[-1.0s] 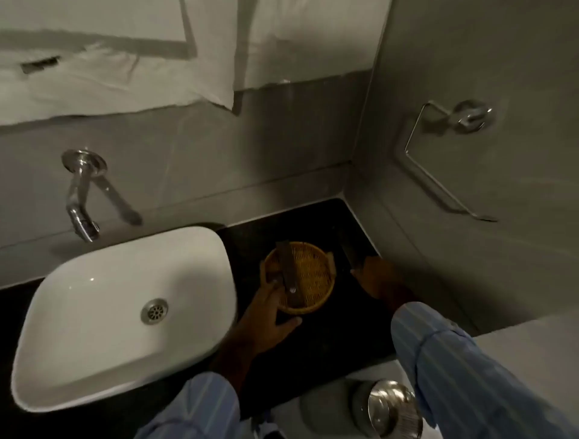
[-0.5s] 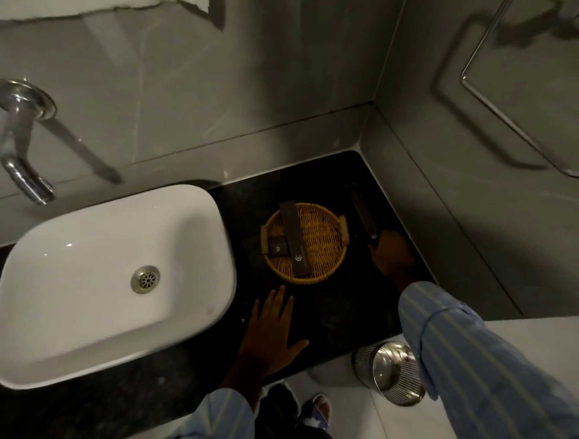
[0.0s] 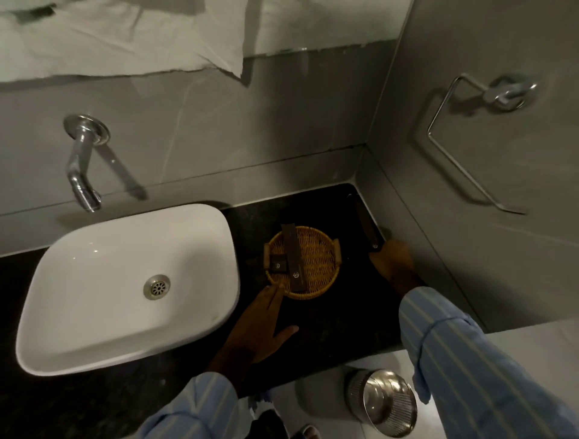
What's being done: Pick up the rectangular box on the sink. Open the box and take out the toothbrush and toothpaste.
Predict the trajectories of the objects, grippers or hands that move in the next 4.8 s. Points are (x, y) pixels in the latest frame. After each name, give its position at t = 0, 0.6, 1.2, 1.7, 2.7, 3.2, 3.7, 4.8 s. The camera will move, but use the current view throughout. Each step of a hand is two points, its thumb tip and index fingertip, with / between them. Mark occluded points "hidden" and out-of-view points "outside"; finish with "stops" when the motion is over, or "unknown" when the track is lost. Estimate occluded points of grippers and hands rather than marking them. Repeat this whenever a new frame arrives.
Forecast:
long dark brown box: (368, 226) (353, 158) (345, 78) (354, 68) (379, 69) outside outside outside
small red and blue toothpaste tube: hidden hidden hidden hidden hidden (273, 92) (306, 108) (268, 124)
left hand: (299, 325)/(281, 282) (301, 138)/(272, 106) outside outside (279, 57)/(280, 47) (265, 83)/(288, 87) (309, 82)/(313, 89) (263, 120)/(271, 123)
right hand: (375, 255)/(381, 258) (374, 205)/(379, 200) (392, 148)/(400, 118) (415, 128)/(424, 83) (372, 51)/(358, 63) outside/(340, 1) outside outside

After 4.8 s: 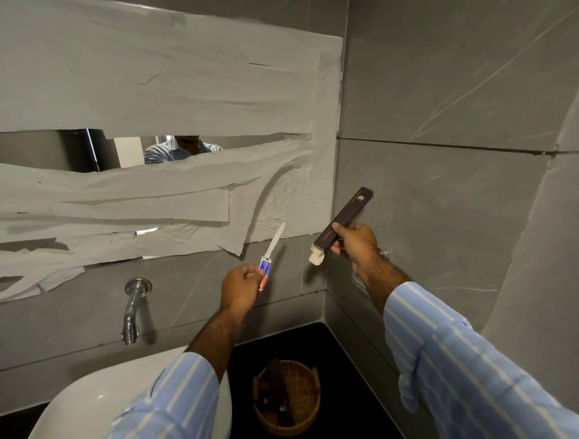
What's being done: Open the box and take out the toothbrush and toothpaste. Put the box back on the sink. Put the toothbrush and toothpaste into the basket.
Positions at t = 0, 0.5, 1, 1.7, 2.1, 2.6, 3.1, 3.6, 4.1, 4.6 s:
long dark brown box: (343, 220) (351, 325) outside outside outside outside outside hidden hidden hidden
white toothbrush: (271, 249) (324, 322) outside outside outside outside (349, 398) (305, 360) (303, 373) (304, 375)
small red and blue toothpaste tube: (263, 274) (321, 344) outside outside outside outside (335, 372) (288, 352) (290, 368) (289, 371)
left hand: (261, 272)/(264, 274) (320, 344)/(324, 348) outside outside outside outside (335, 372)/(332, 355) (288, 350)/(286, 342) (291, 367)/(291, 361) (290, 365)/(291, 357)
right hand: (336, 226)/(336, 228) (352, 335)/(350, 336) outside outside outside outside (347, 393)/(347, 390) (306, 354)/(305, 355) (305, 364)/(306, 369) (305, 371)/(306, 367)

